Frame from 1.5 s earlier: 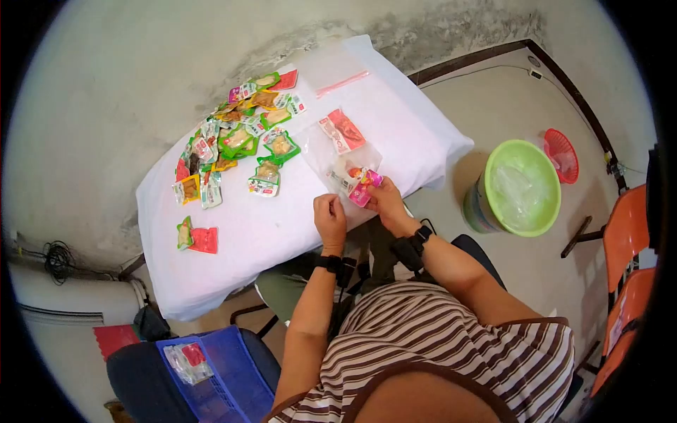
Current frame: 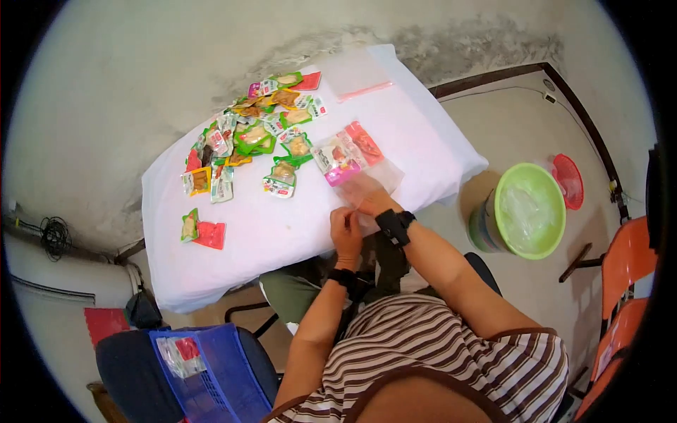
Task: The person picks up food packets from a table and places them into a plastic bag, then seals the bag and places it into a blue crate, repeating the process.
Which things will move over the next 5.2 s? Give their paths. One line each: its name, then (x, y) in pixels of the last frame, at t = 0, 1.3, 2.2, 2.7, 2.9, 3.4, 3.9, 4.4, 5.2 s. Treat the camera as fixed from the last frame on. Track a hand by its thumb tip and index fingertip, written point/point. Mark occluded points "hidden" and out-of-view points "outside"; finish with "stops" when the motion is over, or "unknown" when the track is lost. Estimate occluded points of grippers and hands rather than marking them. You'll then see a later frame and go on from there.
green snack packet: (281, 177) (281, 177) (392, 196) (386, 208) (368, 188) (361, 168) (359, 150) (356, 138) (360, 143)
left hand: (352, 212)/(351, 210) (277, 183)/(270, 184) (373, 216)/(366, 202) (367, 193)/(369, 178) (368, 191)/(369, 175) (366, 192)/(367, 177) (368, 193)/(368, 179) (368, 191)/(370, 179) (293, 157)/(298, 157)
right hand: (354, 176)/(345, 173) (372, 207)/(363, 205) (410, 199)/(404, 183) (399, 207)/(392, 193) (375, 191)/(369, 177) (371, 190)/(368, 181) (369, 174)/(366, 159) (368, 159)/(370, 145) (379, 203)/(371, 196)

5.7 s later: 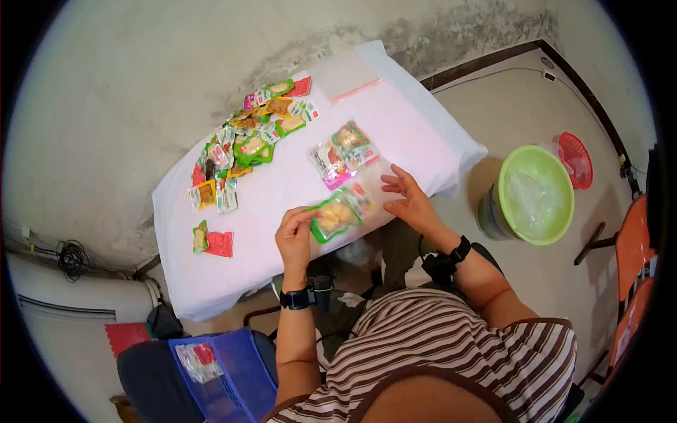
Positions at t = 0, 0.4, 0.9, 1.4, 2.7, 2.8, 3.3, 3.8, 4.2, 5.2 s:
green snack packet: (338, 214) (395, 224) (378, 199) (336, 162) (329, 155) stops
yellow snack packet: (280, 106) (280, 106) (280, 106) (280, 106) (280, 106) (280, 106) (279, 103) (390, 180) (422, 218) (352, 154)
left hand: (304, 215)/(311, 208) (357, 205)/(357, 191) (358, 194)/(358, 185) (360, 191)/(359, 183) (276, 119)/(279, 118) (275, 109)/(278, 108) (274, 108)/(278, 104) (363, 199)/(372, 185) (373, 199)/(372, 183) (367, 190)/(371, 176)
right hand: (384, 199)/(394, 163) (407, 230)/(395, 217) (381, 208)/(375, 198) (353, 161)/(346, 162) (377, 205)/(368, 203) (383, 207)/(374, 207) (391, 200)/(381, 206) (404, 191)/(398, 185) (436, 214)/(429, 207) (362, 171)/(360, 163)

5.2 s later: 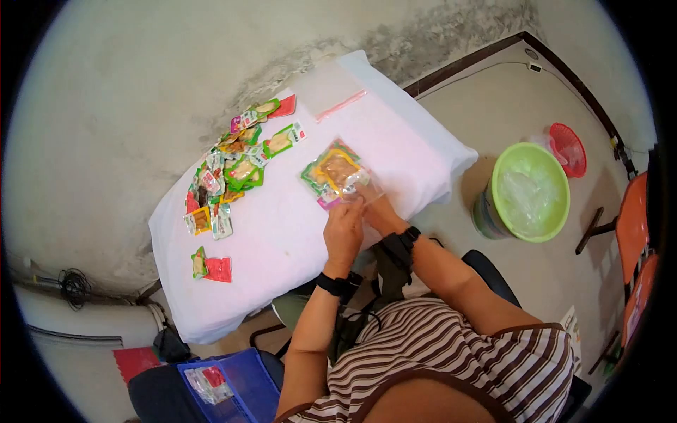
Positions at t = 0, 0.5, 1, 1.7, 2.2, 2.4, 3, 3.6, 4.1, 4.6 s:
clear zip bag with snacks: (345, 184) (342, 183) (347, 184) (352, 197) (354, 197) (354, 196) (356, 193) (350, 194) (346, 192) (356, 190)
yellow snack packet: (341, 172) (337, 166) (339, 159) (343, 169) (341, 170) (340, 169) (345, 167) (338, 168) stops
left hand: (358, 209)/(361, 195) (357, 209)/(360, 198) (354, 177)/(347, 157) (335, 168)/(322, 153) (331, 159)/(319, 153) (331, 157)/(322, 153) (334, 153)/(328, 141) (318, 152)/(315, 145) (337, 170)/(330, 153) (369, 232)/(366, 215)
right hand: (352, 189)/(350, 180) (353, 178)/(347, 181) (359, 168)/(353, 167) (363, 181)/(363, 170) (364, 181)/(365, 168) (362, 184)/(358, 172) (365, 183)/(362, 171) (361, 178)/(357, 167) (361, 178)/(353, 168) (404, 179)/(390, 166)

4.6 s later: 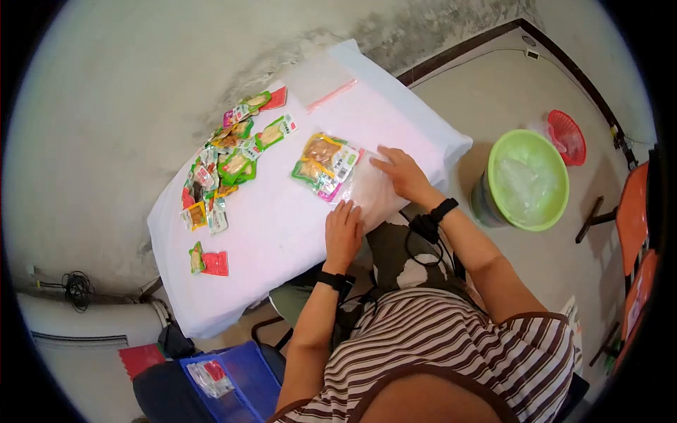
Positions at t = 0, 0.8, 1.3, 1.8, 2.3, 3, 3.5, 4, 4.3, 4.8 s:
clear zip bag with snacks: (347, 180) (315, 181) (317, 195) stops
left hand: (361, 222)/(358, 205) (250, 167)/(253, 164) (266, 188)/(275, 185) (267, 194)/(272, 187) (261, 195)/(268, 187) (267, 194)/(271, 188) (265, 194)/(270, 187) (265, 191)/(269, 185) stops
right hand: (395, 167)/(381, 155) (329, 124)/(328, 122) (337, 143)/(334, 140) (341, 142)/(339, 137) (345, 142)/(343, 138) (350, 144)/(347, 140) stops

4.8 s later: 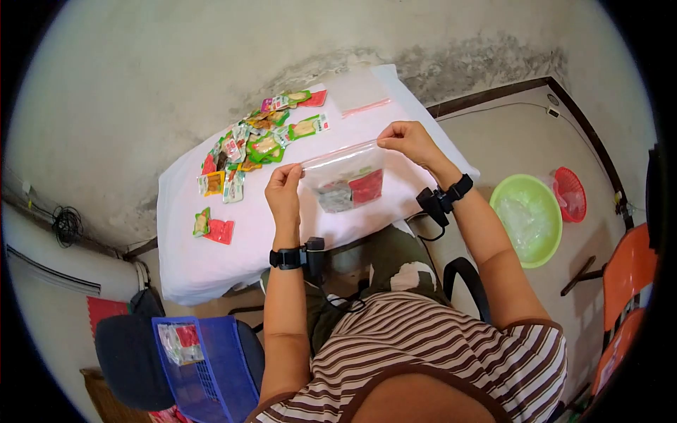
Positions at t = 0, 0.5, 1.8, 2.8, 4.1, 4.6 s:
clear zip bag with snacks: (345, 178) (344, 178) (347, 180) (351, 202) (349, 187) (336, 195)
left hand: (298, 165)/(298, 163) (294, 166)/(297, 165) (335, 156)/(331, 154) (325, 237)/(329, 235) (342, 213)/(346, 197) (298, 209)/(301, 200)
right hand: (380, 141)/(381, 140) (379, 141)/(379, 140) (366, 148)/(367, 144) (390, 221)/(387, 219) (375, 205)/(363, 193) (324, 189)/(316, 187)

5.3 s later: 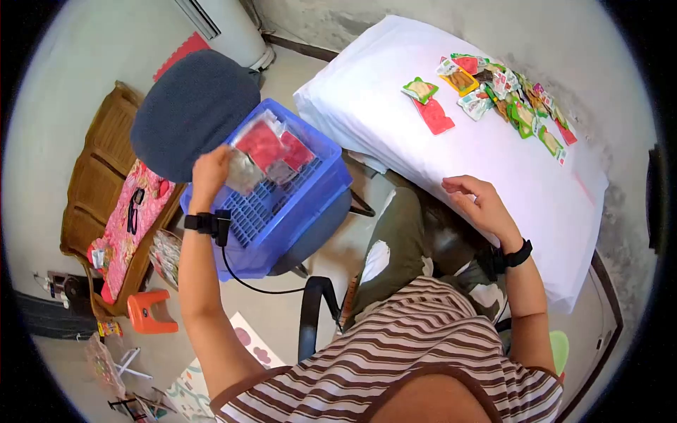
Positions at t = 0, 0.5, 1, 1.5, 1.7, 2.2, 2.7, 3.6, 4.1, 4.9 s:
clear zip bag with snacks: (254, 151) (292, 164) (293, 165) (293, 153) stops
empty clear zip bag: (588, 178) (588, 178) (588, 178) (588, 178) (588, 178) (590, 171) (589, 170) (590, 180) (536, 181) (535, 179)
left hand: (227, 150)/(227, 146) (274, 157)/(275, 158) (278, 160)/(274, 162) (315, 104)/(319, 93) (458, 140)/(461, 139) (500, 191)/(503, 185) (499, 191)/(502, 186) (512, 193)/(513, 188) (521, 189)/(520, 193) (510, 186)/(508, 180)
right hand: (454, 195)/(448, 180) (448, 201)/(445, 193) (453, 203)/(452, 198) (539, 212)/(538, 209) (572, 203)/(574, 203) (584, 189)/(583, 186) (586, 191)/(586, 190) (574, 196)/(576, 191) (528, 205)/(530, 203) (542, 203)/(545, 200)

